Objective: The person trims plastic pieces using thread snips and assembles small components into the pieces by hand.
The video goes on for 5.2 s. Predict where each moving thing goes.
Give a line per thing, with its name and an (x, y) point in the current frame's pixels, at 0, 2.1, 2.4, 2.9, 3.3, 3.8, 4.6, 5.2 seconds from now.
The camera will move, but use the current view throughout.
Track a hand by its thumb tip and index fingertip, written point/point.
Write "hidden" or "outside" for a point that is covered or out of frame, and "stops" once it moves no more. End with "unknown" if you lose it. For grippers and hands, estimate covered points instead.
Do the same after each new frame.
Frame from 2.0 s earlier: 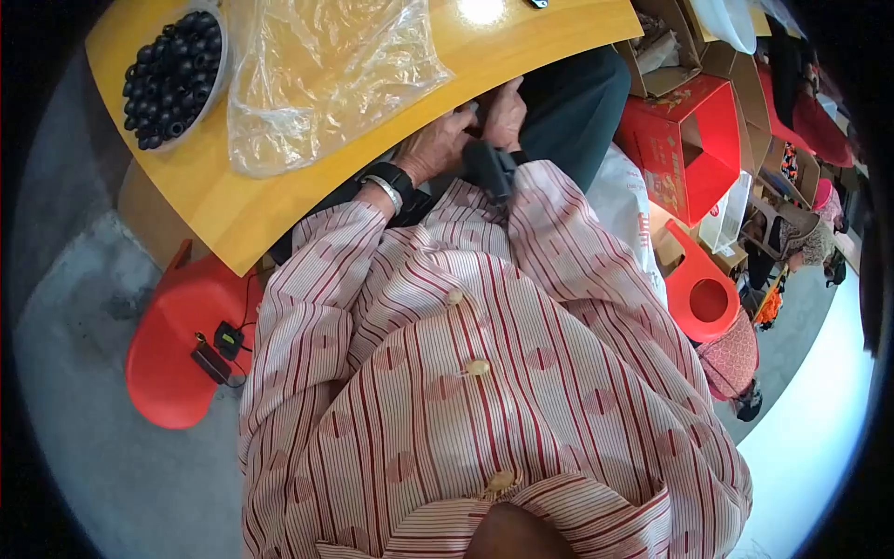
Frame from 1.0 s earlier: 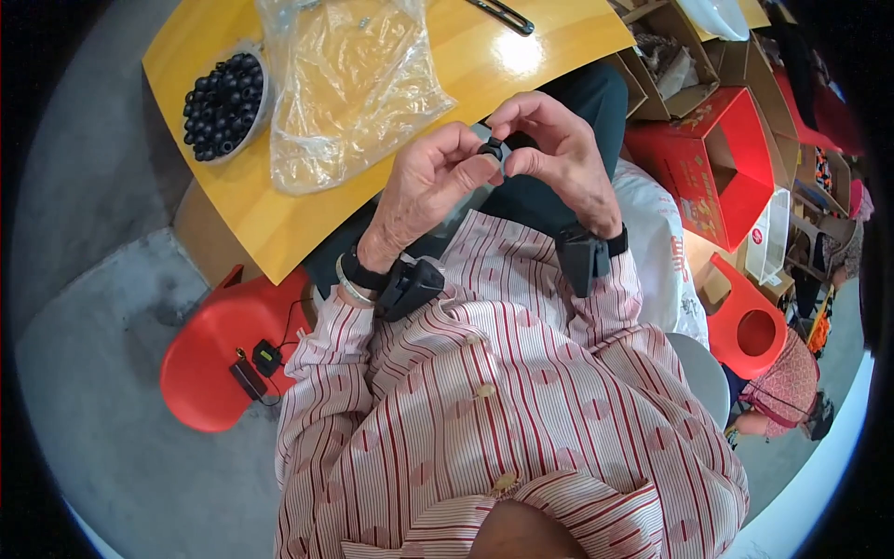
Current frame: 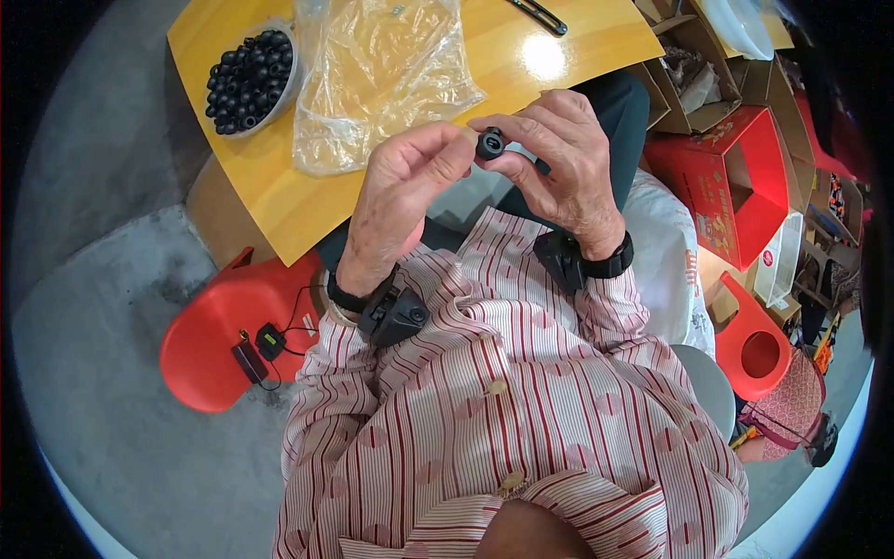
black thread snips: (536, 13) (522, 10) (472, 78) (457, 114) (460, 117) (444, 122) (495, 61) (485, 12)
round black plastic cord lock: (490, 144) (409, 130) (408, 130) (417, 131) (416, 130) (423, 129) (398, 121) (406, 120)
left hand: (461, 143)/(480, 155) (385, 130)/(424, 127) (381, 132)/(421, 127) (391, 131)/(429, 121) (401, 138)/(413, 124) (421, 142)/(418, 123) (376, 124)/(403, 125) (383, 125)/(414, 120)
right hand: (484, 165)/(488, 121) (522, 13)/(537, 11) (485, 77)/(489, 98) (457, 126)/(464, 131) (460, 127)/(474, 130) (455, 130)/(466, 156) (495, 73)/(494, 79) (486, 37)/(477, 3)

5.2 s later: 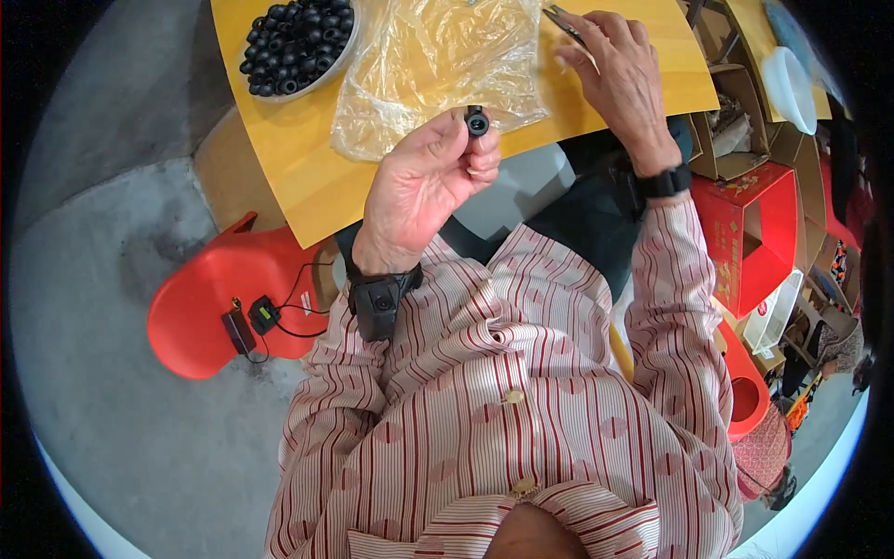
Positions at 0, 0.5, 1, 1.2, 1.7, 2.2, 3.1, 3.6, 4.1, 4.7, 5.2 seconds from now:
black thread snips: (571, 28) (603, 41) stops
round black plastic cord lock: (476, 123) (502, 147) (513, 158) (519, 158) (736, 101) hidden hidden hidden hidden hidden hidden
round black plastic cord lock shell: hidden hidden hidden hidden hidden hidden hidden hidden hidden (303, 43) (301, 104)
left hand: (452, 123)/(483, 125) (467, 145)/(497, 139) (478, 139)/(501, 146) (490, 140)/(513, 145) (463, 139)/(471, 148) (476, 146)/(482, 154) (313, 43)/(308, 33) (330, 43)/(328, 27) (334, 49)/(340, 28) (302, 55)/(303, 29) (301, 112)/(295, 90)
right hand: (563, 53)/(562, 15) (495, 174)/(499, 120) (502, 180)/(507, 139) (508, 179)/(518, 141) (723, 105)/(739, 110) (800, 119)/(782, 103) (794, 101)/(769, 75) unknown

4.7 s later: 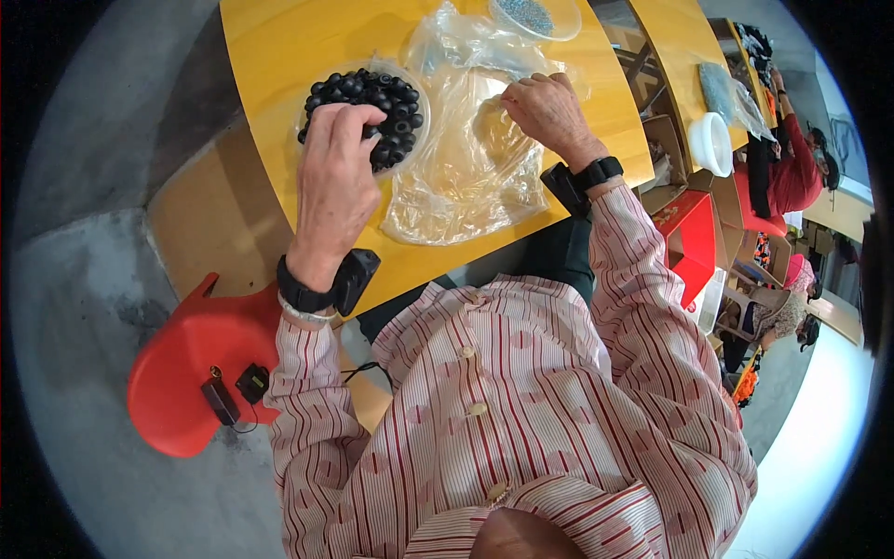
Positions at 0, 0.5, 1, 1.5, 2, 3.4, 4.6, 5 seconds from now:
round black plastic cord lock shell: (372, 131) (381, 196) (413, 220) (448, 219) (452, 216) (452, 212) (492, 219) (494, 220)
left hand: (366, 141)/(376, 118) (379, 203)/(376, 182) (410, 230)/(415, 204) (447, 227)/(448, 205) (451, 224)/(452, 202) (450, 218)/(451, 198) (486, 230)/(487, 198) (488, 234)/(488, 203)
right hand: (507, 101)/(513, 100) (524, 107)/(524, 98) (511, 129)/(511, 121) (498, 132)/(501, 124) (503, 130)/(505, 124) (520, 162)/(521, 154) (495, 200)/(498, 188) (512, 202)/(511, 192)

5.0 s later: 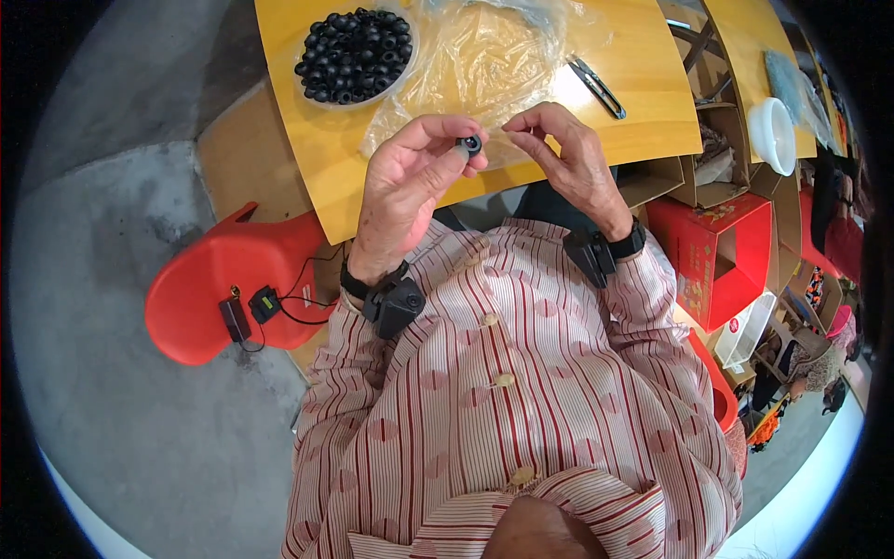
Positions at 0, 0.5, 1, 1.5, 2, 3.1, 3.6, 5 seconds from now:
round black plastic cord lock shell: (469, 145) (458, 137) (479, 145) (485, 146) (482, 151) (474, 141) hidden (479, 129)
small metal spring: (500, 131) (497, 141) (493, 146) (489, 145) hidden hidden hidden (482, 128)
left hand: (458, 158)/(467, 128) (445, 146)/(458, 117) (464, 147)/(483, 121) (467, 146)/(492, 129) (479, 163)/(488, 136) (478, 154)/(478, 133) (487, 151)/(477, 141) (482, 146)/(482, 112)
right hand: (516, 139)/(517, 130) (513, 152)/(515, 136) (504, 150)/(507, 134) (513, 145)/(513, 121) (524, 171)/(499, 148) (444, 57)/(435, 48) (374, 55)/(362, 47) (542, 106)/(529, 92)

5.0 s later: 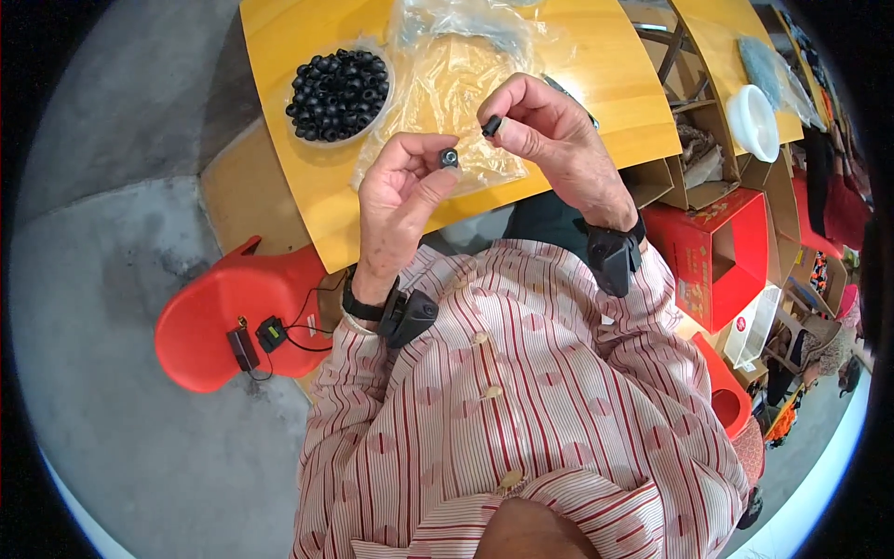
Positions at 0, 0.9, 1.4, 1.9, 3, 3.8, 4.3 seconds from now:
round black plastic cord lock shell: (448, 158) (480, 162) (483, 164) (485, 166) (485, 168) (482, 168) (477, 167)
small black plastic plunger: (492, 126) (502, 161) (504, 164) (504, 165) (504, 169) (497, 182) (490, 183)
left hand: (452, 174)/(450, 141) (483, 167)/(478, 147) (483, 173)/(481, 148) (490, 179)/(489, 148) (482, 183)/(492, 154) (475, 180)/(493, 153) (471, 174)/(489, 151)
right hand: (499, 130)/(489, 118) (499, 177)/(507, 158) (507, 175)/(507, 156) (509, 173)/(505, 156) (512, 168)/(506, 155) (509, 180)/(508, 173) (506, 186)/(505, 182)

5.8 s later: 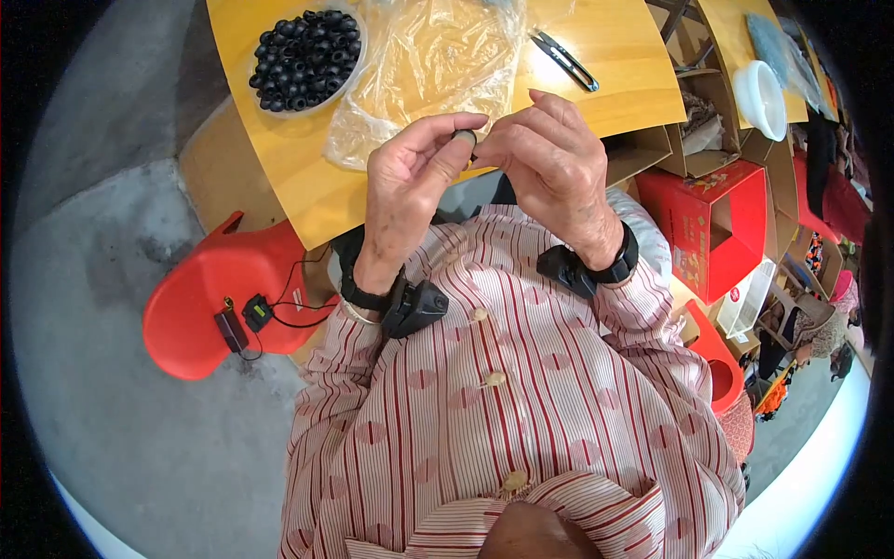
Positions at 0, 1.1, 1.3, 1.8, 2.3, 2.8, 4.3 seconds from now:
round black plastic cord lock shell: (465, 138) (470, 146) (471, 147) (472, 151) (476, 152) (476, 154) (476, 160)
left hand: (467, 145)/(480, 121) (467, 144)/(472, 109) (466, 147)/(474, 119) (464, 148)/(472, 118) (469, 152)/(478, 124) (462, 136)/(472, 120) (463, 158)/(462, 119)
right hand: (497, 154)/(492, 147) (476, 173)/(477, 130) (478, 174)/(482, 131) (477, 182)/(477, 138) (478, 181)/(479, 139) (481, 180)/(482, 142) (467, 189)/(466, 154)

